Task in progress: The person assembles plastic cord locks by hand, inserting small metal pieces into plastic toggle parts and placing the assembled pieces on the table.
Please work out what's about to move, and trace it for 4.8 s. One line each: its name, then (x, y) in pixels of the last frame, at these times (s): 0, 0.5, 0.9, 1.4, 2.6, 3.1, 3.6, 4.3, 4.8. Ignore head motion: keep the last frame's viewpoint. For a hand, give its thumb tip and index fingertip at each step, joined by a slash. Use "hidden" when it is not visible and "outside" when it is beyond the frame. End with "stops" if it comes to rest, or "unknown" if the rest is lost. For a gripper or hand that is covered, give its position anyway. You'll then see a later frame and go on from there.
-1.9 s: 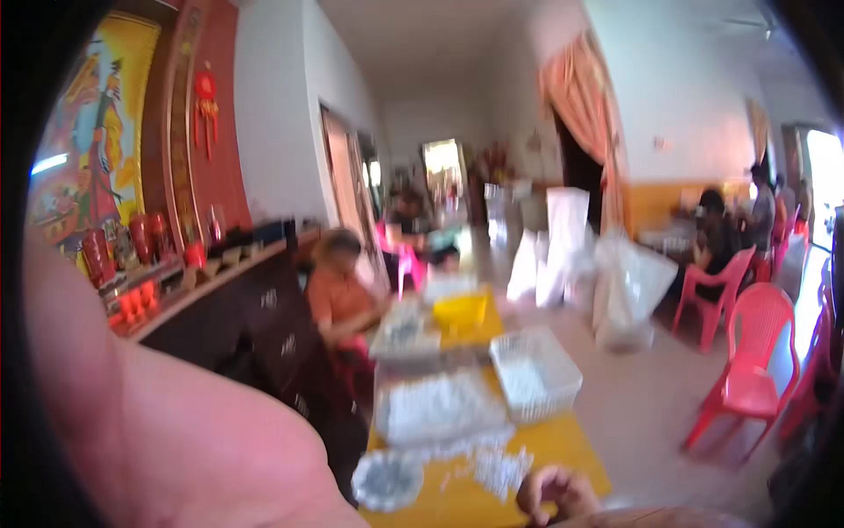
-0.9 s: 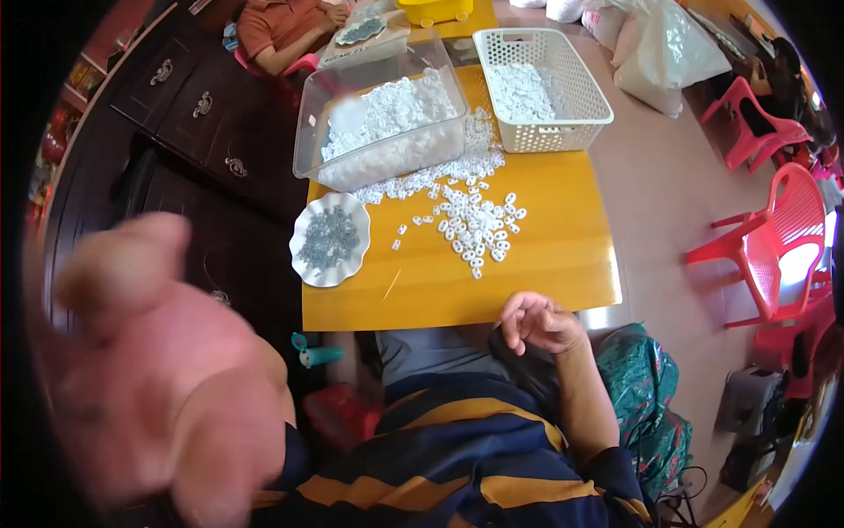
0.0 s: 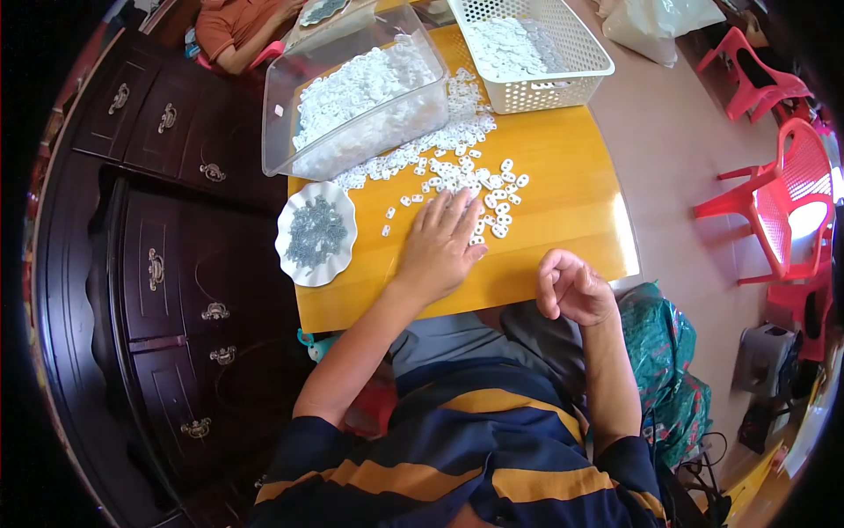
pinch of small metal pieces: hidden hidden hidden hidden (328, 221) (321, 226) (470, 205) (470, 200) (478, 206)
left hand: (480, 248)/(480, 206) (484, 264)/(480, 219) (466, 277)/(459, 234) (333, 245)/(327, 221) (335, 234)/(335, 229) (329, 228)/(329, 225) (473, 208)/(472, 206) (469, 203)/(470, 198) (479, 209)/(477, 208)
right hand: (591, 272)/(542, 270) (596, 268)/(548, 265) (585, 262)/(544, 261) (585, 261)/(545, 258) (568, 260)/(534, 261) (565, 260)/(532, 260) stops

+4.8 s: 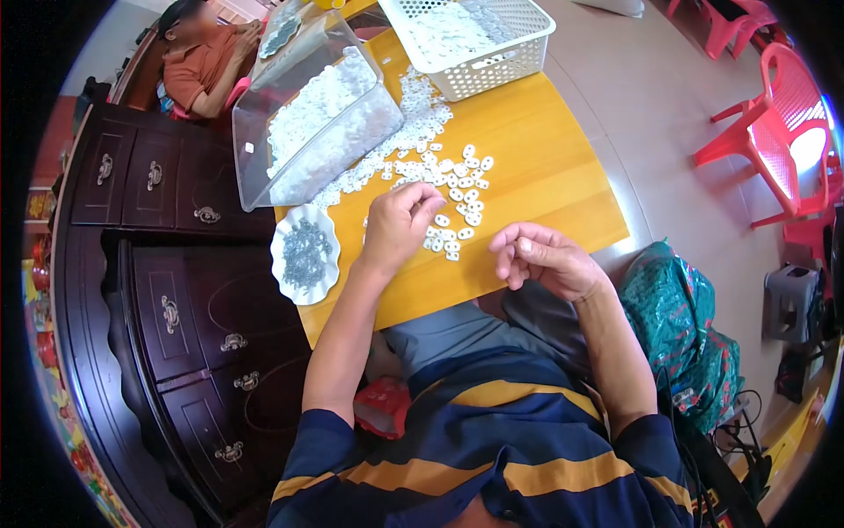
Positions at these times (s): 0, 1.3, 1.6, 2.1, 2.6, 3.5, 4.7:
pinch of small metal pieces: (438, 199) (460, 254) (440, 248) (434, 238) (452, 259) (437, 242) (401, 308)
left hand: (440, 203)/(438, 202) (462, 258)/(458, 257) (441, 252)/(436, 253) (436, 242)/(432, 243) (452, 262)/(447, 263) (440, 247)/(436, 245) (402, 309)/(401, 308)
right hand: (522, 239)/(495, 244) (481, 252)/(477, 258) (465, 249)/(469, 252) (473, 247)/(476, 248) (472, 259)/(472, 259) (481, 222)/(481, 227) (449, 266)/(451, 262)

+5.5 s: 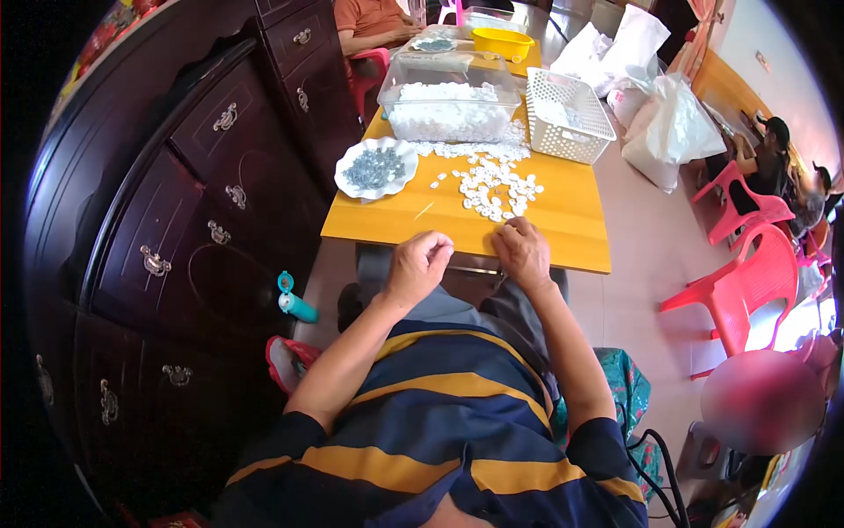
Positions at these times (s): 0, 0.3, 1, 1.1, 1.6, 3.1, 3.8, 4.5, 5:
pinch of small metal pieces: (448, 247) (458, 252) (487, 275) (488, 277) (487, 277) hidden hidden hidden hidden
small white plastic toggle insert: hidden (509, 226) (506, 274) (505, 278) (496, 282) (512, 271) (528, 263) (520, 266) (510, 273)
white oval cord lock shell: hidden hidden hidden hidden hidden hidden (492, 228) (497, 265) (493, 269)
left hand: (450, 248)/(447, 247) (457, 253)/(458, 249) (485, 276)/(490, 272) (484, 275)/(488, 270) (486, 279)/(490, 271) (482, 258)/(488, 234) (489, 234)/(493, 226) (494, 262)/(500, 261) (489, 264)/(497, 261)
right hand: (498, 238)/(502, 237) (505, 232)/(511, 234) (510, 275)/(505, 276) (508, 278)/(503, 278) (499, 283)/(500, 282) (515, 274)/(515, 272) (528, 266)/(529, 265) (524, 268)/(524, 265) (513, 275)/(512, 274)

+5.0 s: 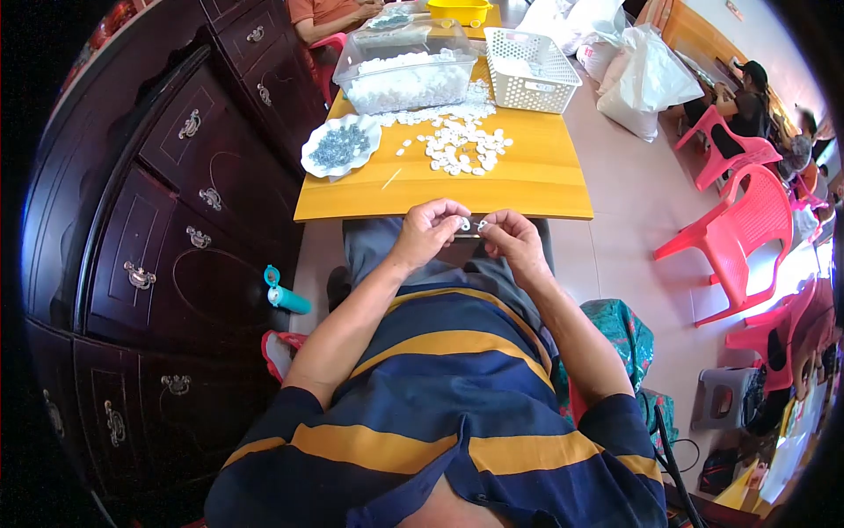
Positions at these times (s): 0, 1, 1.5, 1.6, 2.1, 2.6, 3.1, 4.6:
white oval cord lock shell: (464, 224) (466, 236) (475, 224) (474, 226) (470, 232) (471, 230) (470, 230) (537, 170)
left hand: (460, 219)/(467, 216) (468, 227)/(472, 223) (483, 239)/(478, 213) (484, 243)/(480, 213) (478, 244)/(478, 224) (475, 240)/(474, 224) (474, 237)/(475, 226) (358, 198)/(365, 200)
right hand: (486, 228)/(485, 227) (476, 237)/(475, 236) (484, 225)/(477, 227) (483, 225)/(476, 227) (484, 227)/(472, 232) (483, 228)/(474, 234) (481, 229)/(472, 235) (574, 171)/(578, 178)

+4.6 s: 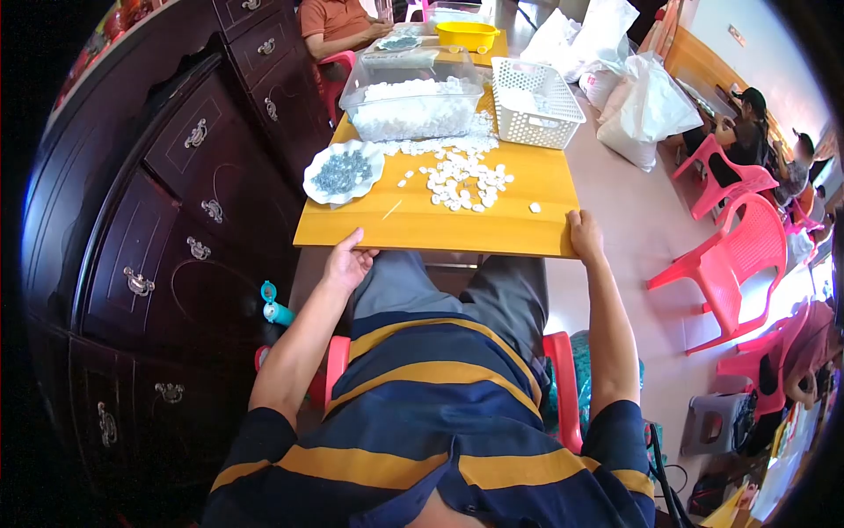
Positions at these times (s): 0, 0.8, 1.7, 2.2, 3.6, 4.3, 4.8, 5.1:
left hand: (359, 227)/(365, 229) (358, 229)/(365, 233) (297, 226)/(306, 231) (299, 225)/(308, 233) (475, 182)/(472, 183) (480, 180)/(477, 183) (477, 163)/(474, 164) (466, 176)/(465, 177)
right hand: (572, 209)/(575, 216) (573, 210)/(575, 214) (575, 209)/(576, 218) (577, 210)/(576, 219) (500, 196)/(499, 190) (502, 185)/(507, 183) (502, 185)/(509, 186) (510, 176)/(513, 178)

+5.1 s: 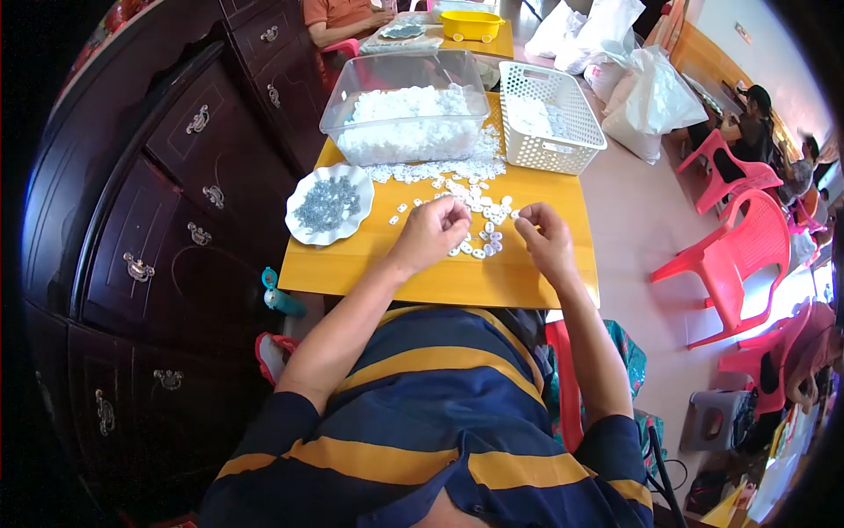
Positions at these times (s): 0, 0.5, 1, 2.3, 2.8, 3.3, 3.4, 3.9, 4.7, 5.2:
small white plastic toggle insert: (516, 214) (502, 257) (494, 264) (510, 253) (510, 253) (503, 256) (499, 259) (494, 262) stops
small metal piece: (467, 219) (482, 254) (487, 263) hidden hidden hidden hidden hidden hidden hidden
left hand: (467, 222)/(466, 224) (480, 255)/(483, 248) (483, 260)/(486, 249) (482, 254)/(478, 249) (479, 253)/(482, 250) (476, 255)/(482, 252) (475, 256)/(481, 253) (476, 260)/(484, 252) stops
right hand: (518, 220)/(521, 221) (503, 261)/(502, 259) (496, 267)/(496, 266) (514, 255)/(514, 250) (514, 255)/(514, 250) (506, 259)/(507, 255) (502, 261)/(503, 256) (498, 264)/(499, 259) (495, 267)/(496, 264) (494, 267)/(494, 265)

